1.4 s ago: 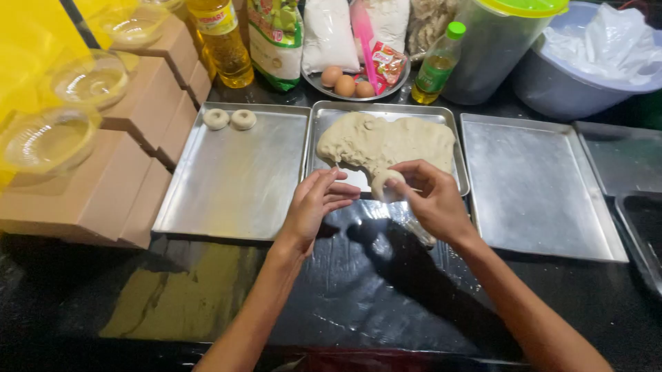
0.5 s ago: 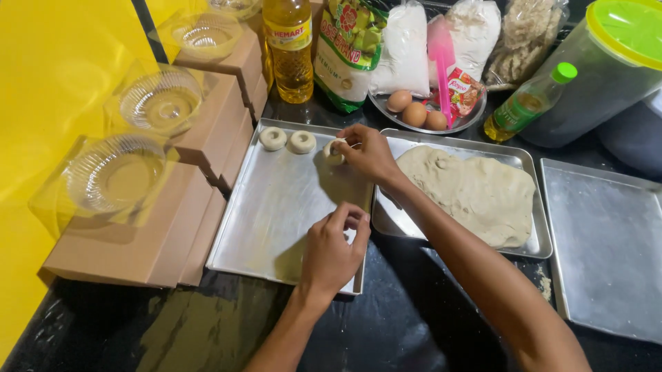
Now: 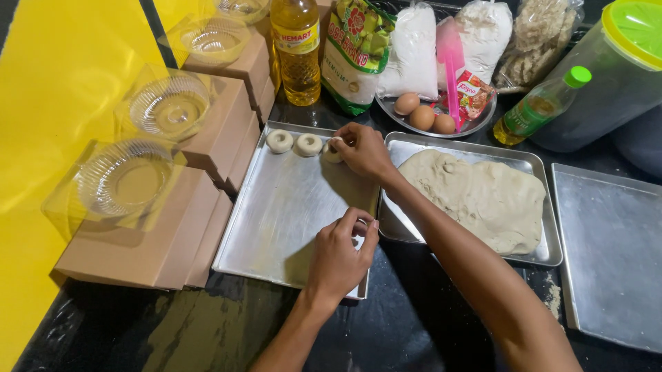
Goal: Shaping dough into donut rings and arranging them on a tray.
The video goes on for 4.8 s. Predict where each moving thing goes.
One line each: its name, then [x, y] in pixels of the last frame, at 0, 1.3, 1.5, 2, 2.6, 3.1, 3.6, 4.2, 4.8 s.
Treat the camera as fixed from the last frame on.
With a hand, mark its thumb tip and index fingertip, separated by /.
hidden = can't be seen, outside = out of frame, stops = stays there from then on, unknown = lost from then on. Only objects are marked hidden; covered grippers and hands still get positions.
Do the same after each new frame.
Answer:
left hand: [375, 224]/[369, 222] [376, 228]/[369, 224] [377, 226]/[370, 223] [379, 229]/[373, 226] [382, 228]/[376, 227] [377, 219]/[371, 220] [456, 241]/[442, 240] [471, 202]/[462, 210] [501, 218]/[479, 221]
right hand: [333, 140]/[337, 137] [367, 160]/[341, 140] [387, 143]/[365, 128] [365, 166]/[348, 150] [359, 173]/[352, 155] [437, 190]/[417, 170] [533, 241]/[526, 228] [495, 255]/[513, 223] [499, 243]/[509, 244]

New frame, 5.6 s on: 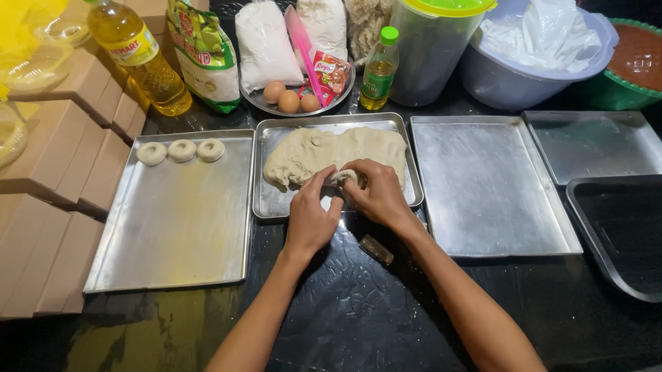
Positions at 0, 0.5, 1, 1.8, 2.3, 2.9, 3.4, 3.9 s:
small lump of dough: [344, 179] [352, 183] [355, 186] [360, 188] [368, 183] [358, 185] [326, 200] [319, 204]
left hand: [336, 196]/[332, 168] [354, 211]/[341, 178] [351, 206]/[342, 183] [349, 207]/[350, 177] [351, 203]/[349, 186] [347, 206]/[342, 178] [301, 172]/[340, 195] [310, 173]/[327, 210]
right hand: [348, 181]/[346, 168] [353, 186]/[349, 173] [358, 189]/[349, 175] [351, 197]/[354, 182] [366, 180]/[369, 171] [352, 178]/[351, 172] [325, 198]/[313, 170] [351, 177]/[340, 149]

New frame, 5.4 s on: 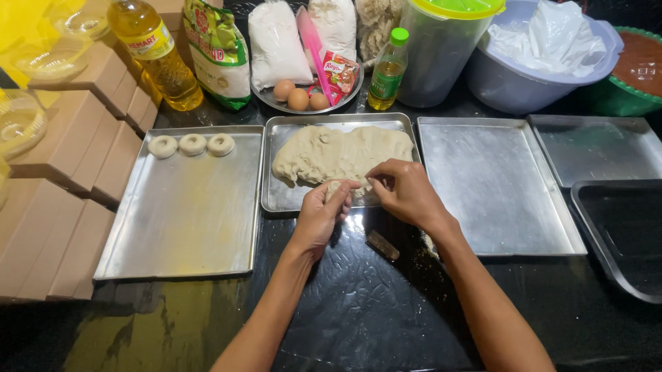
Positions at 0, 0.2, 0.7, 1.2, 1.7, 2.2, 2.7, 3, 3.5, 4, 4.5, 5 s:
small lump of dough: [335, 193] [325, 202] [337, 216] [336, 209] [344, 207] [345, 204] [337, 203] [332, 198] [342, 205] [336, 207] [345, 214] [339, 217]
left hand: [348, 184]/[360, 187] [328, 177]/[330, 204] [336, 180]/[357, 201] [318, 174]/[342, 176] [345, 184]/[365, 196] [340, 183]/[362, 189] [329, 175]/[361, 192] [338, 178]/[354, 201] [351, 188]/[366, 194] [327, 175]/[335, 219] [353, 188]/[362, 189] [346, 188]/[369, 195]
right hand: [371, 181]/[369, 176] [368, 180]/[365, 171] [346, 212]/[342, 201] [338, 215]/[333, 196] [356, 194]/[352, 183] [347, 224]/[334, 175] [346, 218]/[330, 197] [348, 220]/[330, 164] [372, 187]/[350, 167] [369, 189]/[349, 186] [378, 184]/[358, 185] [386, 180]/[362, 185]

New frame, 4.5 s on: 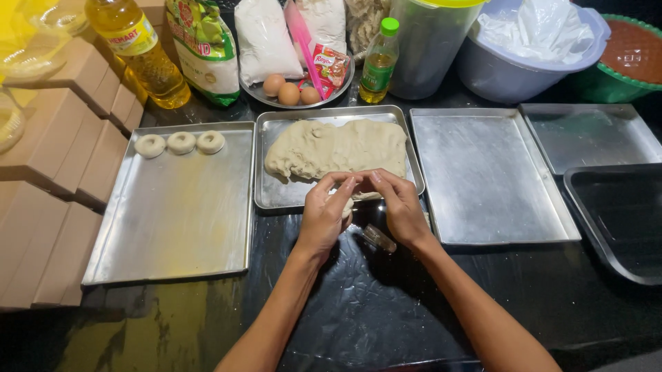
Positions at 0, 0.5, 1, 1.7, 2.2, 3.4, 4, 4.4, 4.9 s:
small lump of dough: [343, 208] [337, 210] [337, 203] [335, 209] [342, 207] [351, 202] [363, 205] [364, 205] [356, 210]
left hand: [351, 181]/[360, 182] [344, 181]/[367, 188] [359, 201]/[364, 182] [324, 175]/[345, 198] [321, 176]/[366, 172] [325, 172]/[349, 173] [339, 175]/[345, 216] [341, 175]/[365, 207] [343, 179]/[354, 238]
right hand: [375, 176]/[355, 178] [383, 172]/[359, 178] [381, 172]/[362, 173] [368, 186]/[354, 179] [345, 214]/[343, 176] [341, 219]/[340, 179] [347, 214]/[345, 196] [346, 207]/[344, 194] [346, 210]/[336, 185]

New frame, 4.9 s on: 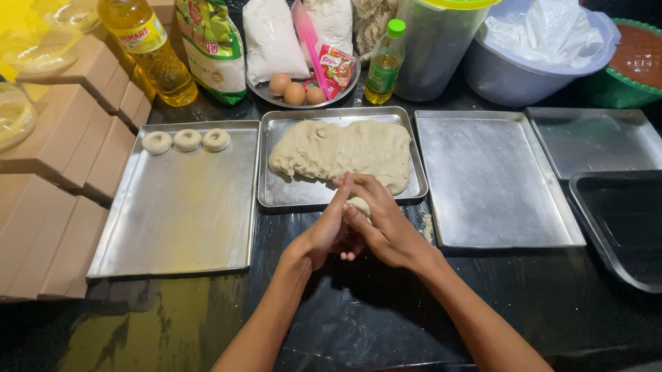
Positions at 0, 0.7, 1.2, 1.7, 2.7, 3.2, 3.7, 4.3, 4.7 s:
small lump of dough: [357, 209] [348, 206] [361, 202] [346, 202] [350, 201] [348, 200] [342, 199] [349, 207] [348, 214]
left hand: [344, 178]/[354, 238] [342, 177]/[364, 210] [345, 178]/[376, 214] [357, 185]/[364, 207] [374, 198]/[379, 210] [369, 196]/[374, 204] [339, 172]/[340, 215] [366, 209]/[365, 182] [371, 194]/[376, 183]
right hand: [346, 208]/[337, 184] [345, 236]/[344, 173] [351, 206]/[349, 186] [365, 198]/[347, 173] [377, 181]/[348, 186] [376, 181]/[354, 182] [373, 185]/[354, 181] [385, 174]/[363, 175] [383, 176]/[366, 174]

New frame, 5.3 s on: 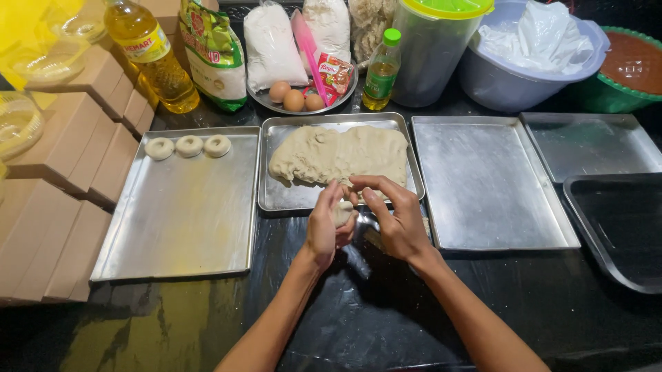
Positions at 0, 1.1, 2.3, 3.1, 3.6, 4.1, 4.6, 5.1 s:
left hand: [332, 182]/[354, 202] [335, 177]/[357, 209] [361, 199]/[362, 181] [331, 183]/[357, 205] [337, 186]/[345, 178] [334, 179]/[342, 180] [361, 193]/[370, 192] [360, 197]/[366, 181]
right hand: [367, 192]/[355, 180] [379, 183]/[362, 178] [379, 183]/[361, 179] [376, 186]/[359, 185] [350, 225]/[345, 184] [354, 225]/[348, 176] [358, 215]/[353, 202] [355, 227]/[351, 177]

